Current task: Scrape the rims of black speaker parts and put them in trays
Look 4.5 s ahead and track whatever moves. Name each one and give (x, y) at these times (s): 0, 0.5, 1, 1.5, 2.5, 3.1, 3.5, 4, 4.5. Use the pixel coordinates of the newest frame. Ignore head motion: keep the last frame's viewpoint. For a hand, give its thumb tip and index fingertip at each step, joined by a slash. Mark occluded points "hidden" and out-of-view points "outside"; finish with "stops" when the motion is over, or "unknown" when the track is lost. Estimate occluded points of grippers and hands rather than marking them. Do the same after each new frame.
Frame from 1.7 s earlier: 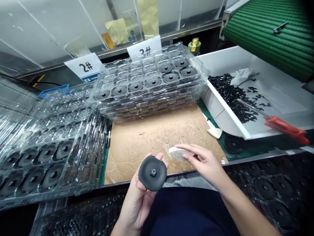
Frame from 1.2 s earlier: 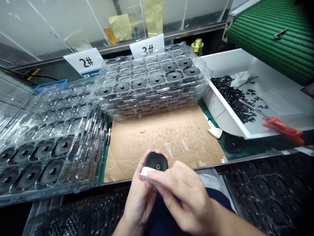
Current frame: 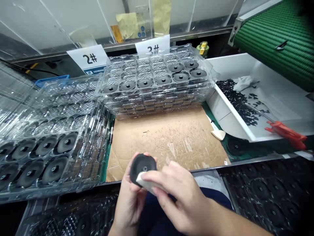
white wedge-shaped sponge: (144, 180) (153, 162) (174, 168) (168, 172) (175, 169) (159, 166) (146, 183) (174, 154) (170, 149)
black speaker cone: (143, 169) (149, 175) (143, 178) (135, 169) (138, 174) (153, 180) (153, 177) (154, 174) (159, 179)
left hand: (147, 177)/(143, 157) (141, 182)/(145, 160) (140, 183)/(144, 161) (134, 182)/(130, 157) (125, 182)/(137, 158) (147, 178)/(156, 163) unknown
right hand: (152, 185)/(138, 172) (164, 177)/(149, 169) (173, 165)/(167, 157) (160, 177)/(149, 166) (169, 169)/(165, 161) (162, 169)/(144, 169) (159, 175)/(143, 174) (177, 153)/(171, 147) (175, 155)/(169, 150)

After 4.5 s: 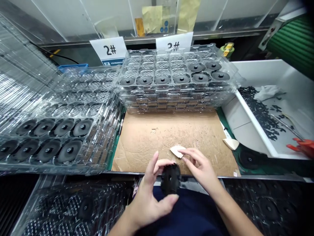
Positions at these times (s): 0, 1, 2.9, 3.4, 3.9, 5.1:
black speaker cone: (171, 180) (168, 172) hidden hidden hidden hidden
black speaker cone: hidden hidden outside outside outside (190, 187)
left hand: (170, 194)/(156, 154) (158, 170)/(160, 182) unknown
right hand: (184, 157)/(178, 152) (178, 146)/(173, 145) (180, 113)/(178, 116) (271, 6)/(263, 8) outside (193, 202)/(195, 168)

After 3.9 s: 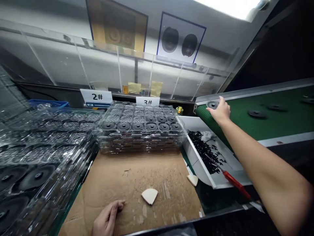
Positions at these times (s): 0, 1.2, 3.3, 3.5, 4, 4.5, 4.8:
white wedge-shaped sponge: (150, 195) (150, 195) (150, 195) (150, 195) (150, 195) (147, 192) (141, 210)
black speaker cone: (213, 104) outside hidden hidden hidden hidden hidden
black speaker cone: (257, 114) (257, 114) (215, 145) (176, 209) (136, 230) (115, 223) (118, 218)
left hand: (120, 203)/(122, 203) (149, 211)/(162, 212) (164, 192)/(165, 192) (165, 207)/(164, 186) (123, 221)/(134, 206) (98, 224)/(109, 206) (104, 224)/(114, 202)
right hand: (206, 110)/(219, 98) outside/(160, 212) (216, 149)/(210, 126) (179, 218)/(172, 184) outside/(146, 196) (145, 199)/(144, 189) (143, 209)/(138, 204)

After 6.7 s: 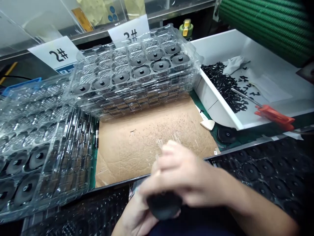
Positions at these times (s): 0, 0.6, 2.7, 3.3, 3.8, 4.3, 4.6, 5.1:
white wedge-shaped sponge: (162, 156) (170, 145) (134, 156) (125, 187) (121, 180) (117, 174) (157, 159) (113, 172)
black speaker cone: (164, 202) (154, 181) (137, 184) (146, 172) (143, 184) (135, 182) (126, 177) (130, 186)
left hand: (162, 186)/(170, 179) (132, 182)/(151, 161) (126, 185)/(136, 163) (135, 185)/(147, 161) (136, 188)/(143, 162) (117, 195)/(133, 160) (106, 190)/(122, 160) (132, 184)/(133, 161)
right hand: (163, 189)/(142, 197) (171, 149)/(168, 140) (152, 158)/(137, 154) (153, 180)/(134, 173) (143, 176)/(128, 174) (141, 173)/(121, 175) (163, 157)/(155, 152) (128, 193)/(113, 178)

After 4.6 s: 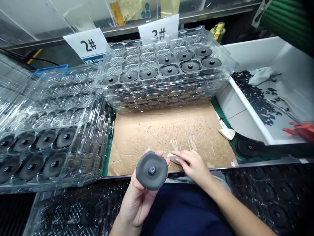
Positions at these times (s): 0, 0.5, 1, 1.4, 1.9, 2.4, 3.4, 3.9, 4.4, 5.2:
white wedge-shaped sponge: (174, 158) (144, 159) (146, 181) (171, 145) (149, 179) (158, 163) (145, 187) (169, 167) (146, 182) (152, 190)
black speaker cone: (152, 170) (155, 180) (155, 184) (156, 188) (160, 201) (157, 188) (141, 179) (147, 185) (146, 182) (145, 179)
left hand: (135, 180)/(146, 153) (158, 179)/(156, 156) unknown
right hand: (180, 157)/(172, 151) (165, 186)/(150, 169) (178, 198)/(154, 198) (177, 154)/(166, 148) (178, 182)/(157, 175) (170, 182)/(149, 178) (144, 210)/(127, 194) (166, 190)/(149, 179) (153, 198)/(133, 199) (149, 208)/(132, 199)

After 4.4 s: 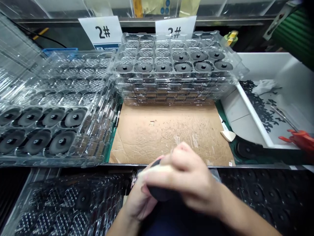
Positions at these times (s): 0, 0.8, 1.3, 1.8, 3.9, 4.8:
white wedge-shaped sponge: (150, 171) (155, 179) (168, 154) (142, 164) (177, 145) (177, 145)
black speaker cone: (157, 167) (154, 165) (162, 169) (163, 181) (51, 210) (66, 202)
right hand: (168, 177)/(150, 175) (163, 186)/(148, 176) (181, 168)/(168, 159) (169, 166)/(150, 161) unknown

